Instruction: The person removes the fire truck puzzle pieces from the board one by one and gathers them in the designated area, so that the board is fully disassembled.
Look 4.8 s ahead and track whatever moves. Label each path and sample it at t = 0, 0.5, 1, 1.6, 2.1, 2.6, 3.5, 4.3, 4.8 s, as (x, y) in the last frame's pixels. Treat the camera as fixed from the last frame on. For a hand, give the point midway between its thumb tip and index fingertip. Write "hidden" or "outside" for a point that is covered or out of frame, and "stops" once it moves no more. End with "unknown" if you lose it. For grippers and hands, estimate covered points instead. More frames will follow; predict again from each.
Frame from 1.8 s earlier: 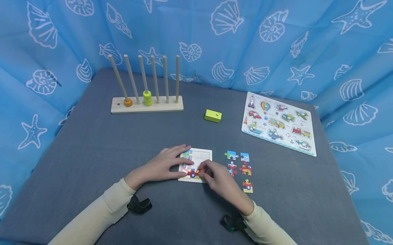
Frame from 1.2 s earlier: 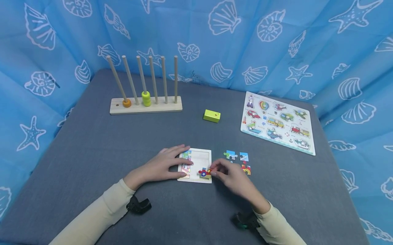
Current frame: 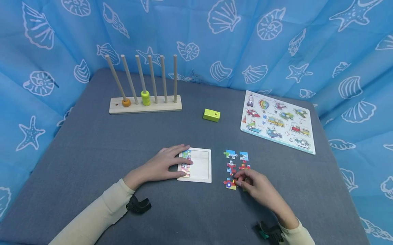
left hand: (192, 169) (192, 169) (192, 167) (192, 167) (190, 159) (190, 158) stops
right hand: (240, 181) (237, 185) (236, 186) (223, 166) (198, 159) (192, 158) (193, 155) stops

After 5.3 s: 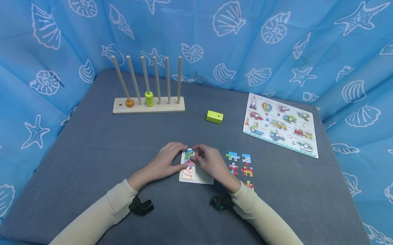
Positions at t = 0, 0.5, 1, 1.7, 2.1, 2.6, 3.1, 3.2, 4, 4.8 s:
blue and green corner puzzle piece: (190, 154) (202, 152) (225, 153) (223, 155) stops
right hand: (196, 155) (210, 150) (232, 152) (229, 155) (228, 155) (226, 155) (232, 148) (223, 153) (193, 166) (195, 164)

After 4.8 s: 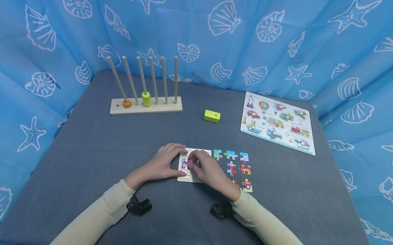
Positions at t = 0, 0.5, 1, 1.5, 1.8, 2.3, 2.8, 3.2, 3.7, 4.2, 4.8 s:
fire truck cab window puzzle piece: (187, 165) (186, 165) (186, 165) (204, 157) (216, 158) (218, 166) stops
right hand: (192, 163) (193, 161) (194, 160) (211, 153) (223, 155) (225, 163) (225, 166) (224, 166) (225, 161) (204, 170) (192, 174)

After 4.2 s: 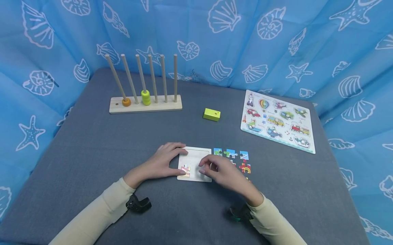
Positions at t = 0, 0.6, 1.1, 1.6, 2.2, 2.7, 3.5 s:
red and yellow corner puzzle piece: (186, 171) (186, 171) (186, 171) (186, 170) (190, 170) (218, 168) (217, 181)
right hand: (204, 169) (192, 173) (192, 172) (193, 169) (198, 168) (225, 168) (224, 181)

